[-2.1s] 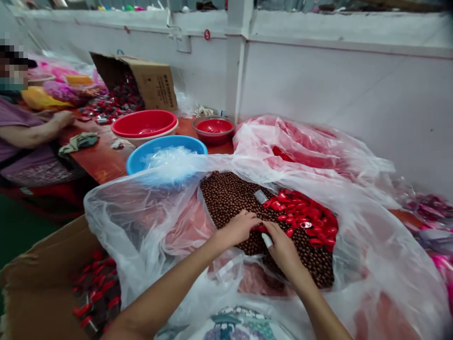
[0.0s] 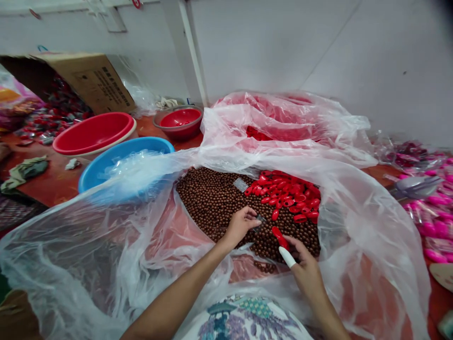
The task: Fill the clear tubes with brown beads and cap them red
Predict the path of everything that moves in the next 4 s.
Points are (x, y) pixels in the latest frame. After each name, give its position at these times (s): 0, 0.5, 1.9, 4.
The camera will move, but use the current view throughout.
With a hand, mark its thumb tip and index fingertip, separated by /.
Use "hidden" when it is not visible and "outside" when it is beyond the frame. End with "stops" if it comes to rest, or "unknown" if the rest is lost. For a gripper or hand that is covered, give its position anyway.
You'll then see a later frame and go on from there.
clear plastic tube: (256, 222) (261, 223) (253, 238) (254, 253)
red flip cap: (280, 236) (283, 234) (257, 223) (255, 238)
left hand: (260, 224)/(256, 217) (261, 226)/(259, 213) (264, 240)/(263, 226) unknown
right hand: (284, 250)/(283, 238) (286, 246)/(286, 235) (266, 242)/(264, 221) (258, 261)/(257, 233)

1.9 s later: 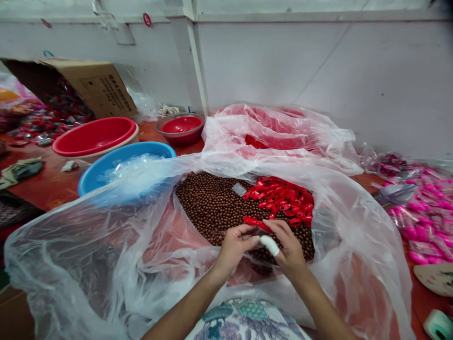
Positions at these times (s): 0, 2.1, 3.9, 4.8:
clear plastic tube: (252, 238) (253, 254) (270, 273) (270, 273)
red flip cap: (256, 224) (254, 240) (257, 268) (257, 268)
clear plastic tube: (239, 190) (239, 190) (252, 218) (256, 232)
red flip cap: hidden hidden (281, 229) (266, 223)
right hand: (265, 242)/(263, 222) (256, 262)/(256, 235) (286, 232)/(279, 223) (270, 230)/(265, 217)

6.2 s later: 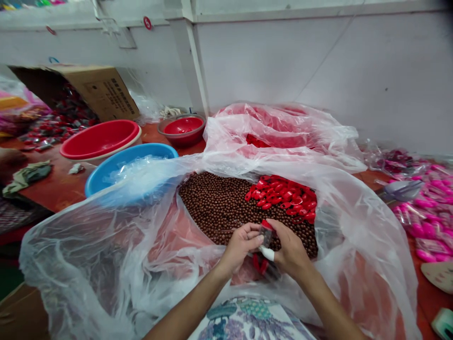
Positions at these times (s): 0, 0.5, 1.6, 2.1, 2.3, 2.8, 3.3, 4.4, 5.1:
clear plastic tube: (265, 237) (253, 242) (267, 261) hidden hidden hidden (287, 272) stops
red flip cap: (267, 225) (261, 230) (267, 245) hidden hidden hidden hidden (291, 260) (291, 260)
clear plastic tube: hidden hidden hidden hidden hidden (228, 201) (234, 225) (245, 234) (266, 225)
clear plastic tube: hidden hidden hidden hidden hidden hidden (248, 210) (214, 177) (214, 177)
left hand: (265, 236)/(265, 230) (252, 223)/(260, 224) (232, 193)/(239, 199) unknown
right hand: (266, 245)/(266, 222) (276, 239)/(271, 235) (272, 267)/(265, 243) (269, 255)/(257, 239) (259, 255)/(246, 242) (258, 242)/(245, 229) (254, 218)/(251, 202) (281, 214)/(268, 200) (300, 220)/(290, 208)

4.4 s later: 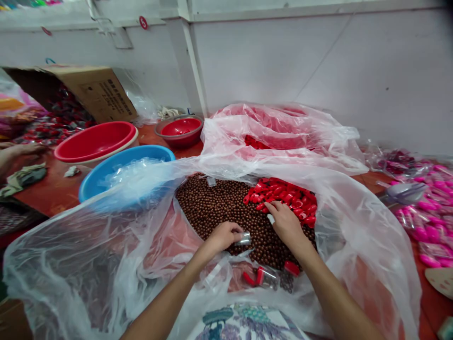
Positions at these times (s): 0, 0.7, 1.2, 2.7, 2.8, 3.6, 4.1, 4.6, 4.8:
clear plastic tube: (243, 239) (265, 229) (265, 229) (254, 223) (256, 226) (255, 234) (250, 231) (251, 236) (255, 240)
red flip cap: hidden hidden hidden hidden hidden hidden hidden (276, 204) (274, 216)
left hand: (243, 237)/(244, 235) (265, 232)/(265, 229) (264, 235)/(264, 223) (257, 233)/(256, 220) (258, 234)/(258, 220) (250, 235)/(258, 231) (251, 233)/(254, 227) (252, 239)/(254, 232) (255, 241)/(258, 235)
right hand: (280, 218)/(266, 203) (300, 225)/(289, 212) (297, 225)/(285, 211) (275, 218)/(264, 206) (271, 220)/(259, 209) (279, 226)/(276, 227) (275, 211)/(266, 206) (277, 206)/(274, 195) (284, 213)/(282, 206)

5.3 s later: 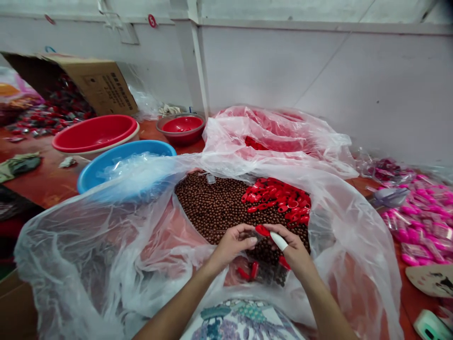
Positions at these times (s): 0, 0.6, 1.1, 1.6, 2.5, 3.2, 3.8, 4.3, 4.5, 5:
clear plastic tube: (252, 239) (255, 242) (254, 255) (248, 253) (250, 258) (251, 256) (252, 259) (250, 262) stops
red flip cap: (263, 230) (260, 232) (256, 242) (255, 241) (252, 245) (253, 243) (257, 245) (256, 248) stops
left hand: (257, 240)/(258, 232) (259, 243)/(260, 235) (254, 228)/(264, 230) (250, 229)/(258, 225) (252, 234)/(262, 232) (250, 228)/(258, 255) (252, 228)/(265, 255) (253, 229)/(263, 259) stops
right hand: (272, 236)/(265, 226) (259, 255)/(262, 230) (257, 263)/(256, 238) (270, 240)/(270, 235) (253, 264)/(251, 239) (249, 266)/(253, 237) (265, 250)/(258, 238) (264, 255)/(256, 243) (260, 263)/(255, 244) (267, 255)/(261, 242)

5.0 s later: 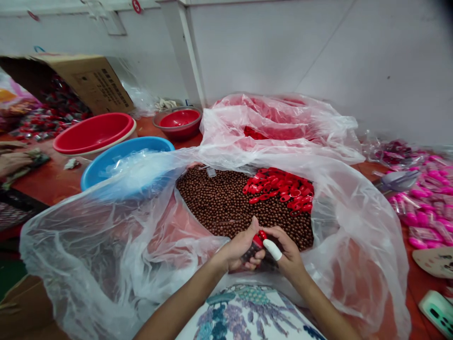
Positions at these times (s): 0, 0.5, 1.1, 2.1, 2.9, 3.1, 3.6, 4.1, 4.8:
clear plastic tube: (251, 251) (250, 251) (251, 250) (256, 247) (277, 259) stops
red flip cap: (259, 239) (257, 240) (256, 238) (258, 234) (278, 245) stops
clear plastic tube: (211, 172) (211, 172) (211, 172) (211, 172) (212, 171) (214, 170) (229, 198) (255, 206) (259, 206)
red flip cap: hidden hidden hidden hidden hidden hidden (282, 207) (287, 217) (280, 219)
left hand: (254, 218)/(265, 248) (252, 221)/(268, 229) (253, 220)/(266, 225) (256, 223)/(265, 220) (215, 171)/(213, 171) (219, 170)/(213, 171) (229, 201)/(230, 199) (259, 212)/(259, 209) (260, 214)/(260, 206)
right hand: (268, 244)/(262, 232) (266, 245)/(258, 236) (263, 248)/(257, 235) (257, 253)/(255, 226) (280, 220)/(264, 207) (272, 204)/(259, 194) (281, 211)/(281, 200) (284, 221)/(284, 215) (284, 223)/(283, 214)

